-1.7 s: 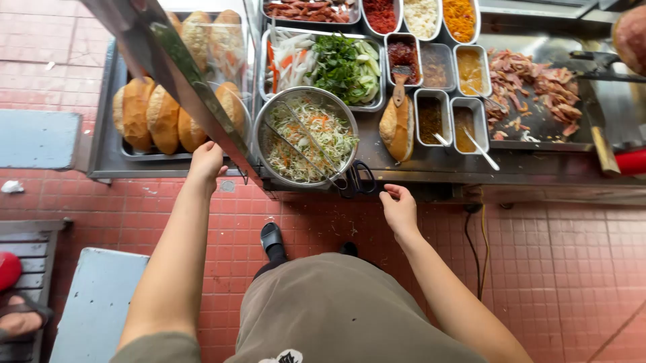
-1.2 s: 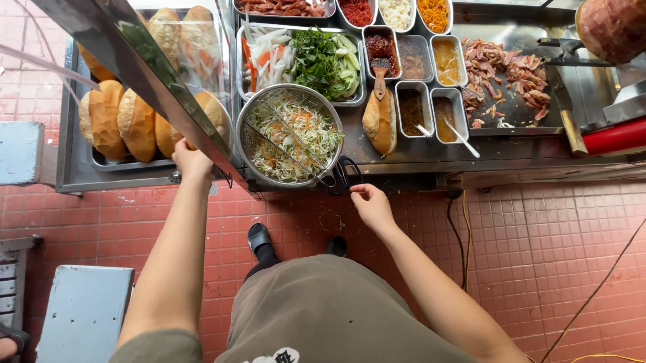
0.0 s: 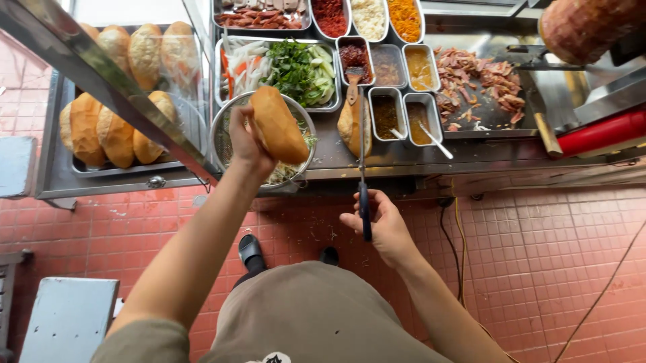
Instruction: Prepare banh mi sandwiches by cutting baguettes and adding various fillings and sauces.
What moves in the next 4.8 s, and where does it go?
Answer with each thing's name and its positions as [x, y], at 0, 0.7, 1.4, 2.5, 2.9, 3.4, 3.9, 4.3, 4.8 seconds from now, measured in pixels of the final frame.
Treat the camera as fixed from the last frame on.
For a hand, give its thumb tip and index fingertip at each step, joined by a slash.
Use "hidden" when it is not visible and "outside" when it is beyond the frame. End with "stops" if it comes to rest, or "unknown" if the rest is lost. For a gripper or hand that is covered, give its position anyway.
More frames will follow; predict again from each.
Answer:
golden baguette roll: [279, 125] [273, 69] [318, 104] [321, 134] [277, 147] [282, 184] [301, 177] [308, 169] [314, 166]
black-handled scissors: [363, 187] [334, 193] [346, 199] [363, 192] [357, 200] [330, 158] [325, 149] stops
left hand: [248, 105]/[277, 100] [232, 38]/[270, 42] [287, 67]/[320, 66] [326, 124]/[323, 85] [241, 122]/[273, 117] [265, 169]/[279, 163] [305, 173]/[280, 148] [313, 180]/[282, 155] [286, 184]/[295, 152]
right hand: [346, 217]/[356, 198] [360, 219]/[332, 221] [345, 212]/[346, 223] [372, 195]/[355, 219] [351, 203]/[349, 221] [327, 164]/[338, 157] [297, 205]/[310, 150] [325, 190]/[322, 147] [337, 152]/[329, 146]

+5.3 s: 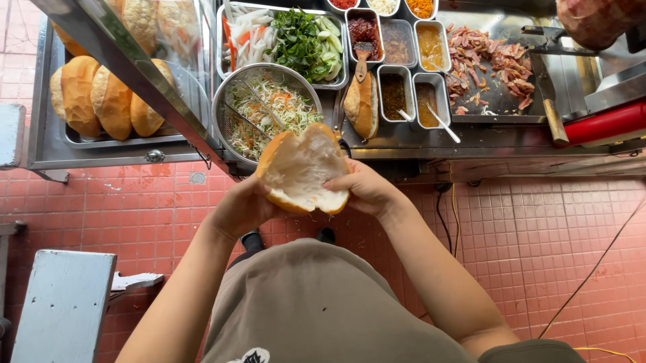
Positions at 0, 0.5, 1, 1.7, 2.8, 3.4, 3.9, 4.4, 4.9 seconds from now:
golden baguette roll: [304, 169] [239, 183] [239, 176] [241, 178] [236, 178] [245, 167] [248, 120] [255, 109] [260, 109]
metal tongs: [257, 116] [248, 123] [273, 133] [287, 135] [266, 124] [277, 125] [295, 103] [288, 105] [271, 135]
clump of shredded vegetables: hidden hidden hidden hidden hidden hidden [266, 67] [261, 81] [254, 98]
left hand: [269, 185]/[296, 165] [225, 176]/[215, 164] [229, 167]/[218, 162] [234, 169]/[234, 158] [233, 167]/[233, 155] [241, 154]/[242, 141] [250, 110]/[227, 107] [268, 112]/[231, 88] [246, 102]/[243, 94]
right hand: [324, 186]/[312, 163] [273, 151]/[284, 135] [318, 170]/[317, 138] [319, 167]/[317, 145] [295, 159]/[300, 136] [303, 157]/[308, 135] [330, 143]/[333, 115] [318, 135]/[313, 115] [303, 166]/[306, 135]

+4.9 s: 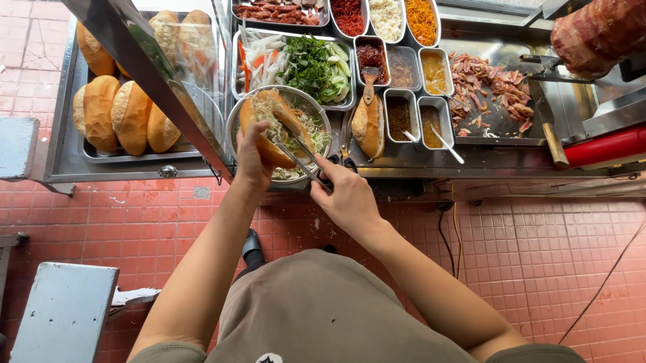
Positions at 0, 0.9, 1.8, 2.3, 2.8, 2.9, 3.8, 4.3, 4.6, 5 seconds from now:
golden baguette roll: [274, 128] [291, 156] [276, 151] [265, 139] [276, 144] [273, 154] [259, 171] [253, 174] [254, 175] [261, 169]
metal tongs: [301, 156] [329, 165] [314, 161] [307, 184] [302, 167] [299, 172] [323, 149] [306, 151] [306, 157] [317, 148]
clump of shredded vegetables: [271, 119] [296, 158] [280, 149] [260, 143] [275, 145] [273, 153] [266, 169] [259, 173] [260, 174] [267, 168]
left hand: [261, 122]/[257, 113] [286, 155]/[271, 125] [258, 143]/[274, 134] [243, 145]/[262, 126] [268, 153]/[257, 132] [268, 157]/[246, 142] [261, 163]/[247, 148] [251, 165]/[242, 152] [251, 166]/[245, 153] [259, 157]/[254, 146]
right hand: [316, 183]/[318, 154] [337, 170]/[328, 158] [342, 186]/[334, 158] [326, 186]/[317, 201] [318, 195]/[319, 170] [317, 199]/[317, 174] [336, 175]/[339, 155] [317, 177]/[326, 161] [319, 180]/[321, 160] [332, 176]/[337, 154]

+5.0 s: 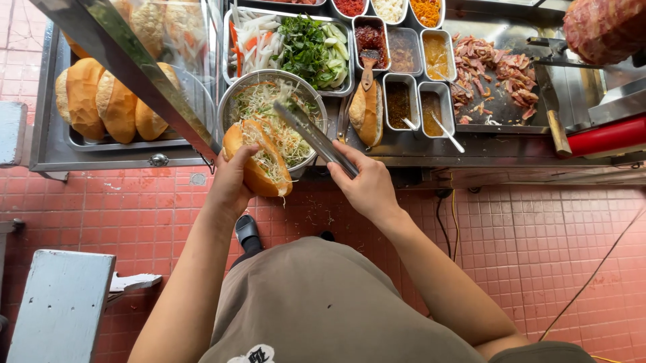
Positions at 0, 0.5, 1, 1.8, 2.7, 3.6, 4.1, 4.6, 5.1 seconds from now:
golden baguette roll: [257, 158] [259, 159] [258, 155] [254, 142] [258, 157] [268, 178] [257, 185] [393, 201] [606, 311]
metal tongs: [315, 137] [312, 135] [316, 131] [310, 164] [287, 118] [280, 135] [280, 135] [280, 135] hidden
golden baguette roll: [366, 113] [366, 113] [366, 113] [366, 113] [366, 113] [364, 109] [364, 118] [454, 191] outside
clump of shredded vegetables: [263, 157] [264, 157] [262, 152] [256, 147] [256, 164] [271, 182] hidden hidden hidden
left hand: [254, 146]/[250, 133] [254, 147]/[250, 135] [249, 143]/[253, 132] [241, 144]/[252, 127] [210, 137]/[255, 130] [230, 153]/[279, 145] [229, 165]/[266, 164] [386, 190]/[398, 191] [621, 309]/[604, 297]
right hand: [331, 165]/[336, 143] [324, 161]/[329, 142] [334, 163]/[336, 140] [335, 197]/[333, 164] [296, 147]/[308, 122] [356, 127]/[377, 132] [359, 138]/[370, 139] [451, 225]/[443, 217] outside/[626, 350]

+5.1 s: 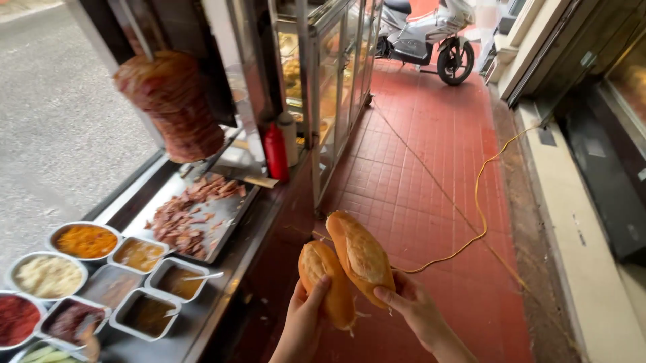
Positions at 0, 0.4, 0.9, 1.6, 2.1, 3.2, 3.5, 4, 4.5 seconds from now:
golden baguette roll: [326, 282] [378, 186] [405, 71] outside [302, 14] [298, 1] [294, 9] [299, 3] [307, 9]
golden baguette roll: [360, 256] [403, 165] [420, 61] outside [310, 3] [293, 4] [294, 4] outside outside
left hand: [322, 277]/[326, 267] [373, 182]/[365, 180] [413, 75]/[388, 67] [341, 6]/outside [310, 11]/[287, 10] [317, 21]/[302, 14] [298, 14]/[282, 3] [310, 6]/outside [316, 12]/[298, 8]
right hand: [379, 287]/[375, 271] [418, 186]/[410, 184] [434, 75]/[430, 75] [347, 13]/outside [317, 6]/[305, 1] [298, 15]/outside [300, 13]/outside [311, 1]/outside [327, 11]/outside

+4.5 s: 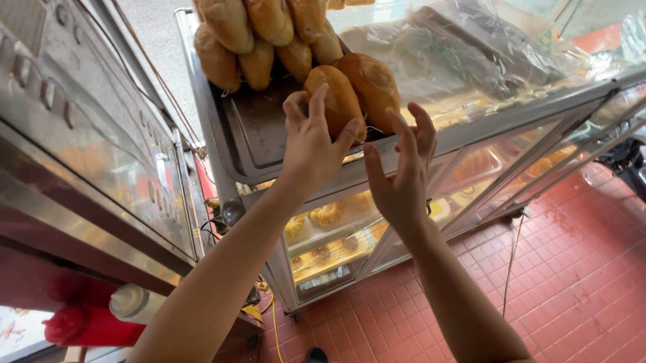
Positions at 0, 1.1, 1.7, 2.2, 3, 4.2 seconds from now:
left hand: [356, 123]/[319, 84] outside outside outside outside outside
right hand: [368, 148]/[387, 111] outside outside outside outside outside

